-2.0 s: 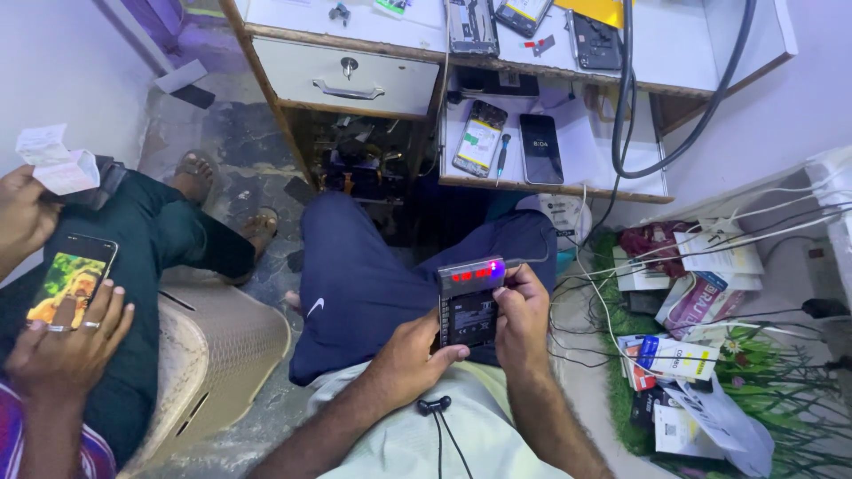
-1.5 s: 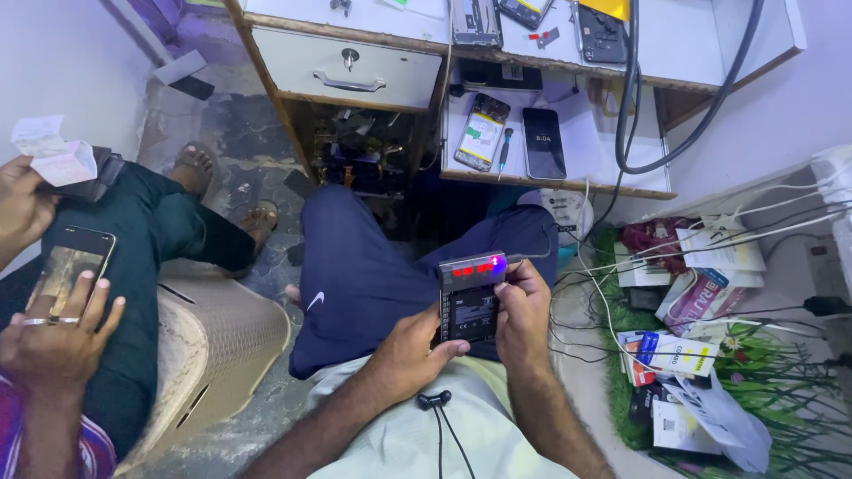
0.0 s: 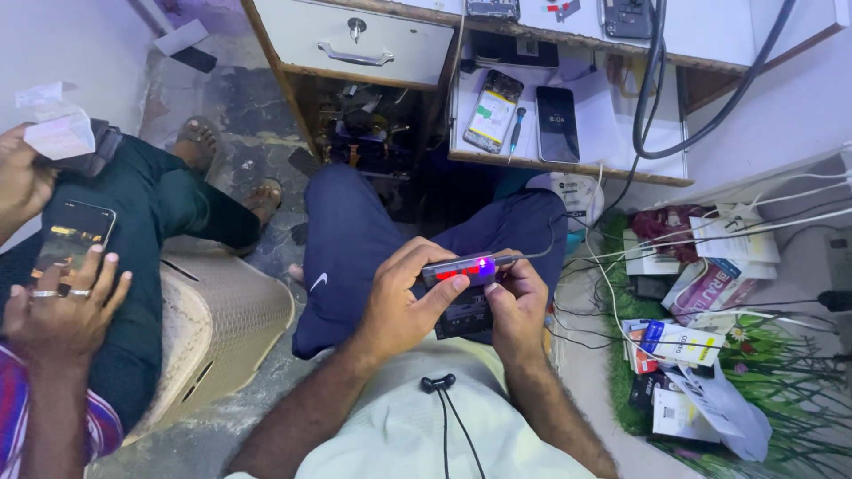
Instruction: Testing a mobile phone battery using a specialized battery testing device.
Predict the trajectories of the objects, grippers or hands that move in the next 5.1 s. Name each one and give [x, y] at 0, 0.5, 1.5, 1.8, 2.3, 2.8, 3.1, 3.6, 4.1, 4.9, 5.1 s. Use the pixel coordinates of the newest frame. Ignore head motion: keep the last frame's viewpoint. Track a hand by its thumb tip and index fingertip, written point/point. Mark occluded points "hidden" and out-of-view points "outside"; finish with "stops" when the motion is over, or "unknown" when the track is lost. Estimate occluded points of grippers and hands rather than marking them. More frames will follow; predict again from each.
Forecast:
left hand: [466, 280]/[454, 264] [431, 288]/[449, 247] [446, 303]/[442, 296] [456, 303]/[447, 279] [477, 315]/[480, 287] [449, 324]/[463, 311] [461, 318]/[474, 305] [479, 311]/[473, 288] [476, 315]/[486, 298] [459, 296]/[459, 286] [451, 291]/[455, 285]
right hand: [490, 285]/[486, 269] [493, 279]/[491, 265] [499, 271]/[497, 260] stops

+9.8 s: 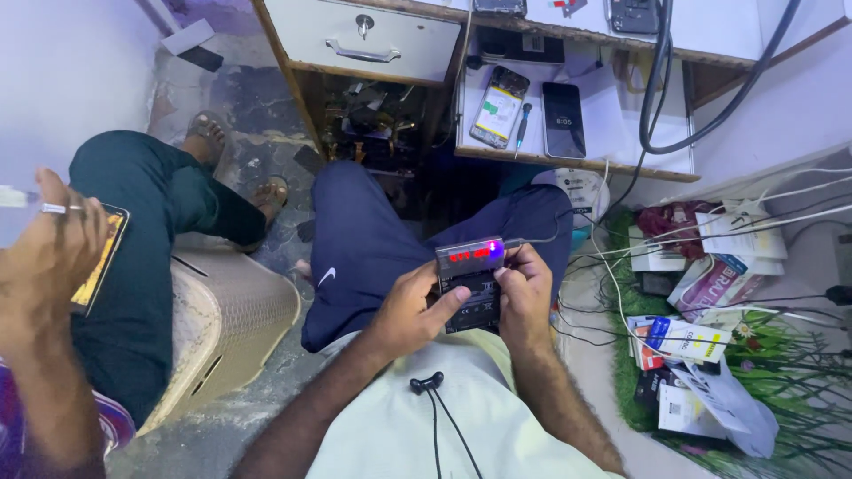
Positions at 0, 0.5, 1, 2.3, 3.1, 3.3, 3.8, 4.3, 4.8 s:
left hand: [466, 292]/[468, 264] [473, 300]/[468, 272] [474, 304]/[468, 276] [473, 303]/[465, 278] [460, 274]/[459, 265] [460, 275]/[460, 266] [453, 288]/[461, 263] [444, 273]/[455, 264] [444, 274]/[455, 265]

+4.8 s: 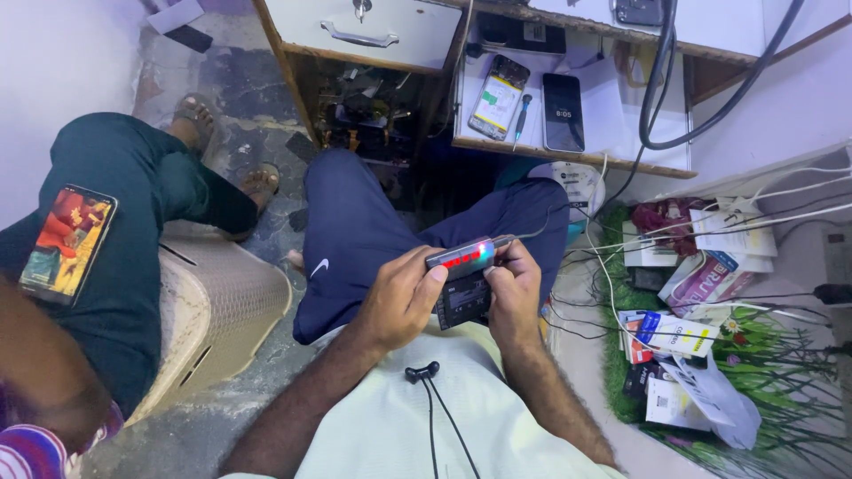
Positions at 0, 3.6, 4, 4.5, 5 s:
battery tester with red display and attached black phone battery: [463, 281] [463, 266] stops
left hand: [439, 267]/[451, 258] outside outside outside unknown
right hand: [489, 271]/[484, 255] [493, 254]/[488, 239] [495, 254]/[490, 239] [492, 248]/[486, 232] [487, 256]/[484, 243]

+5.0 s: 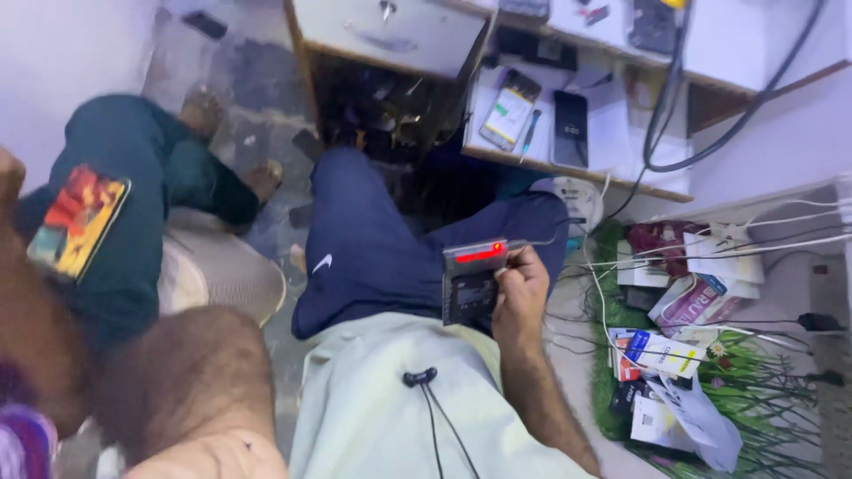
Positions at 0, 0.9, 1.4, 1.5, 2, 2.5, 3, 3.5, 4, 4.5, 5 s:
battery tester with red display and attached black phone battery: [474, 281] [477, 294] stops

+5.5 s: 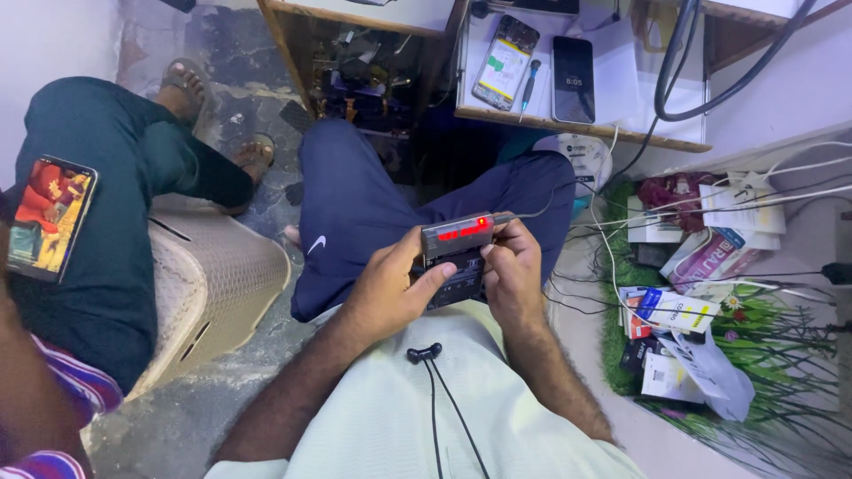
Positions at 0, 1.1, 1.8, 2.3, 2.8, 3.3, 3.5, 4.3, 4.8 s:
left hand: [452, 269]/[444, 242] [452, 269]/[443, 242] [454, 269]/[447, 239] [453, 269]/[445, 240] [446, 266]/[444, 231] [433, 263]/[433, 226] [431, 262]/[433, 224] [431, 260]/[431, 223] [440, 263]/[434, 226]
right hand: [488, 248]/[484, 228] [488, 248]/[484, 228] [490, 247]/[485, 228] [488, 246]/[486, 228] [483, 246]/[481, 231] [479, 247]/[471, 229] [470, 251]/[466, 231] [466, 248]/[463, 225] [475, 243]/[472, 228]

